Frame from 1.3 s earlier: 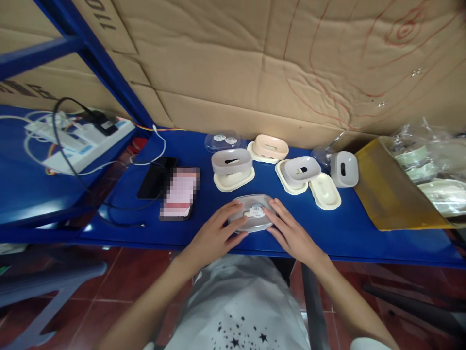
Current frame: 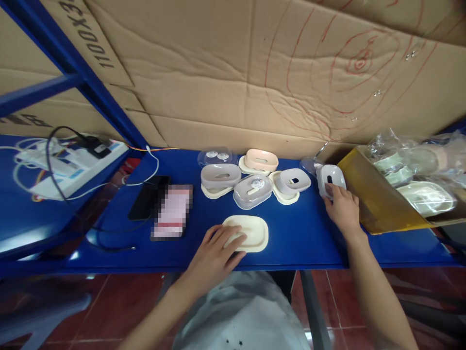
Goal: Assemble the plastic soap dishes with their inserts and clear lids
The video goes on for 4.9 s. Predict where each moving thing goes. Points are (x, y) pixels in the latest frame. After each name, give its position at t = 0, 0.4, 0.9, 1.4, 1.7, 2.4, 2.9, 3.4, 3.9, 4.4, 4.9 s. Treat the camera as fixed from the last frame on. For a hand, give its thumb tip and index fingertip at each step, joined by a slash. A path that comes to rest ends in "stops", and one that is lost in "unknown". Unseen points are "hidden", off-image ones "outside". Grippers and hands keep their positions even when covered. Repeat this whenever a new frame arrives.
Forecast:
cream soap dish base: (246, 233) (257, 241) (254, 252) hidden hidden hidden hidden hidden hidden hidden hidden
grey slotted insert: (331, 181) (293, 221) (252, 235) (252, 238) (252, 236) (252, 239) (242, 235) (246, 236) (246, 235) (303, 219) (332, 204)
clear lid with sticker: (314, 165) (314, 165) (314, 165) (312, 167) (324, 199) (267, 253) (248, 236) (249, 235) (248, 233) (304, 217) (334, 202)
left hand: (241, 249)/(246, 238) (249, 257)/(258, 236) (243, 255)/(250, 240) (244, 256)/(250, 242) (243, 255)/(250, 242) (242, 258)/(244, 229) (243, 261)/(246, 232) (241, 258)/(245, 233) (239, 254)/(240, 231) (240, 255)/(243, 228) (239, 252)/(245, 231)
right hand: (326, 193)/(328, 184) (308, 248)/(300, 237) (278, 261)/(260, 254) (315, 186)/(320, 173) (316, 201)/(327, 188) (273, 270)/(266, 244) (260, 268)/(251, 243) (272, 261)/(266, 244) (270, 259)/(260, 242) (316, 241)/(321, 221) (287, 201)/(287, 187)

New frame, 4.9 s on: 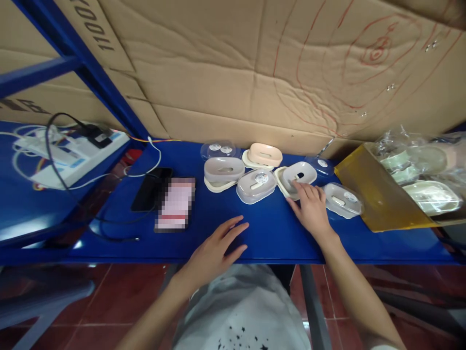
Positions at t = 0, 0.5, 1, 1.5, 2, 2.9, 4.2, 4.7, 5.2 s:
cream soap dish base: (285, 186) (285, 186) (285, 186) (285, 186) (285, 186) (285, 186) (301, 217) (285, 230) (270, 238)
grey slotted insert: (299, 176) (259, 224) (255, 226) (255, 224) (255, 225) (256, 231) (253, 229) (260, 229) (268, 227)
clear lid with sticker: (320, 165) (320, 165) (319, 165) (302, 172) (312, 189) (256, 228) (253, 227) (260, 227) (270, 225)
left hand: (242, 246)/(248, 226) (249, 259)/(252, 234) (244, 246)/(245, 232) (242, 243)/(245, 228) (241, 244)/(241, 218) (244, 250)/(246, 222) (244, 248)/(247, 225) (251, 249)/(255, 224) (261, 246)/(266, 220)
right hand: (290, 197)/(291, 183) (258, 246)/(248, 230) (305, 178)/(313, 165) (301, 183)/(310, 165) (304, 199)/(308, 181) (269, 251)/(263, 232) (305, 242)/(305, 234) (285, 247)/(291, 223) (285, 247)/(289, 221)

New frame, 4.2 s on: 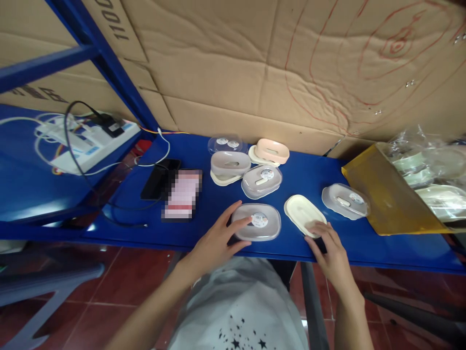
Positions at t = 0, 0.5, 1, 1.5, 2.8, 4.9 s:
cream soap dish base: (305, 215) (288, 227) (273, 233) (271, 238) (255, 230) hidden
grey slotted insert: (256, 223) (264, 223) (273, 222) (273, 226) (281, 218) (261, 220)
clear lid with sticker: (257, 221) (265, 221) (274, 219) (274, 223) (304, 176) (292, 206)
left hand: (246, 240)/(251, 219) (253, 242)/(259, 218) (264, 240)/(270, 215) (260, 244)/(269, 218) (250, 255)/(252, 230) (244, 237)/(250, 218)
right hand: (308, 240)/(308, 232) (288, 243)/(295, 220) (287, 243)/(293, 218) (287, 248)/(286, 231) (287, 240)/(283, 229) (297, 222)/(302, 207)

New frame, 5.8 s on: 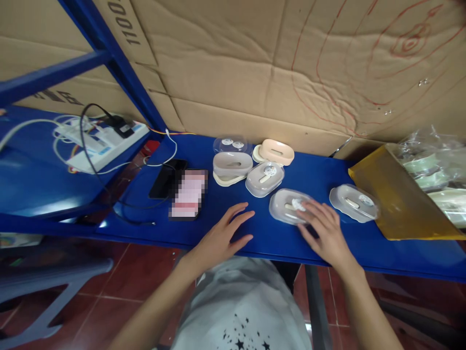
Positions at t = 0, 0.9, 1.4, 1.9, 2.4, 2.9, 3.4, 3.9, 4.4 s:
grey soap dish with clear lid: (264, 178) (267, 180) (284, 179) (286, 179) (285, 178) (288, 177) stops
grey slotted insert: (292, 207) (321, 173) stops
clear lid with sticker: (293, 205) (322, 171) stops
cream soap dish base: (229, 179) (237, 177) (243, 178) (252, 188) (251, 190) (253, 199) (253, 214) (252, 232) (245, 226)
grey slotted insert: (232, 164) (233, 163) (235, 168) (245, 179) (245, 179) (249, 186) (256, 195) (258, 192) (255, 191)
left hand: (249, 235)/(255, 213) (237, 178)/(240, 166) (238, 182)/(242, 172) (246, 192)/(250, 180) (244, 195)/(246, 172) (245, 202)/(253, 178) (245, 224)/(244, 195) (237, 245)/(237, 242) (234, 240)/(234, 232)
right hand: (301, 223)/(297, 210) (278, 198)/(273, 184) (286, 190)/(289, 178) (286, 191)/(286, 180) (281, 198)/(276, 189) (276, 201)/(270, 192) (269, 209)/(264, 203) (268, 209)/(264, 202) (270, 204)/(267, 191)

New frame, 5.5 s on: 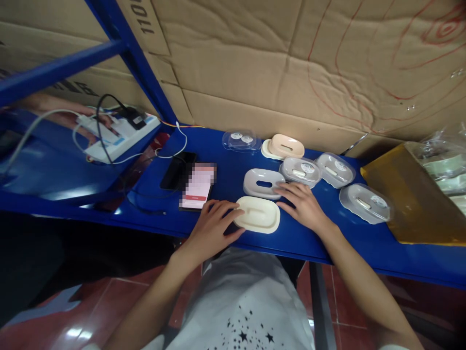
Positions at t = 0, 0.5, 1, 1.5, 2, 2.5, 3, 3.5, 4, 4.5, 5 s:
grey slotted insert: (264, 183) (263, 188) (258, 197) (257, 196) (257, 205) (257, 205) (258, 206) (258, 206) (262, 202) (263, 201) (293, 212)
clear lid with sticker: (238, 139) (238, 139) (238, 139) (238, 139) (244, 141) (250, 166) (258, 199) (259, 203) (264, 200) (265, 199) (295, 209)
left hand: (241, 225)/(244, 214) (245, 214)/(246, 194) (244, 210)/(247, 194) (245, 211)/(246, 198) (246, 160)/(250, 141) unknown
right hand: (279, 202)/(274, 190) (284, 200)/(280, 194) (271, 217)/(268, 209) (272, 215)/(265, 210) (291, 195)/(284, 190) (285, 201)/(279, 191) (271, 225)/(269, 204) (267, 226)/(264, 213) (271, 222)/(267, 206) (276, 221)/(271, 204) (306, 232)/(305, 215)

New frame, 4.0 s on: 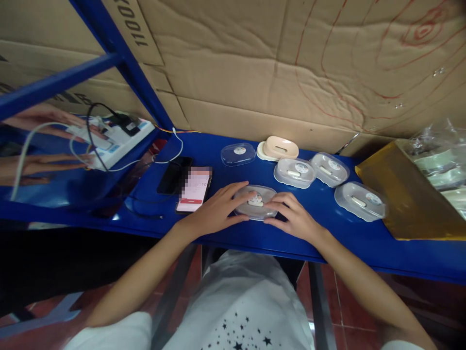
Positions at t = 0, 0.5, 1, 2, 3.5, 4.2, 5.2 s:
grey slotted insert: (256, 203) (257, 203) (286, 213) (336, 213) stops
clear lid with sticker: (256, 201) (258, 200) (288, 210) (337, 210) stops
clear lid with sticker: (238, 154) (238, 154) (238, 154) (230, 156) (233, 163) (233, 163) (259, 208)
peach slotted insert: (282, 148) (282, 148) (282, 148) (257, 155) (259, 207) (256, 209) (258, 212)
cream soap dish base: (267, 154) (267, 154) (267, 154) (248, 167) (254, 224) hidden hidden
left hand: (247, 217)/(257, 194) (248, 215)/(259, 197) (252, 216)/(260, 194) (238, 168)/(236, 152) (242, 229)/(245, 210) (241, 213)/(245, 198) (253, 227)/(263, 201)
right hand: (266, 223)/(261, 207) (271, 221)/(266, 205) (301, 232)/(299, 214) (262, 163)/(257, 159) (266, 233)/(258, 216) (272, 237)/(261, 221) (274, 230)/(274, 215)

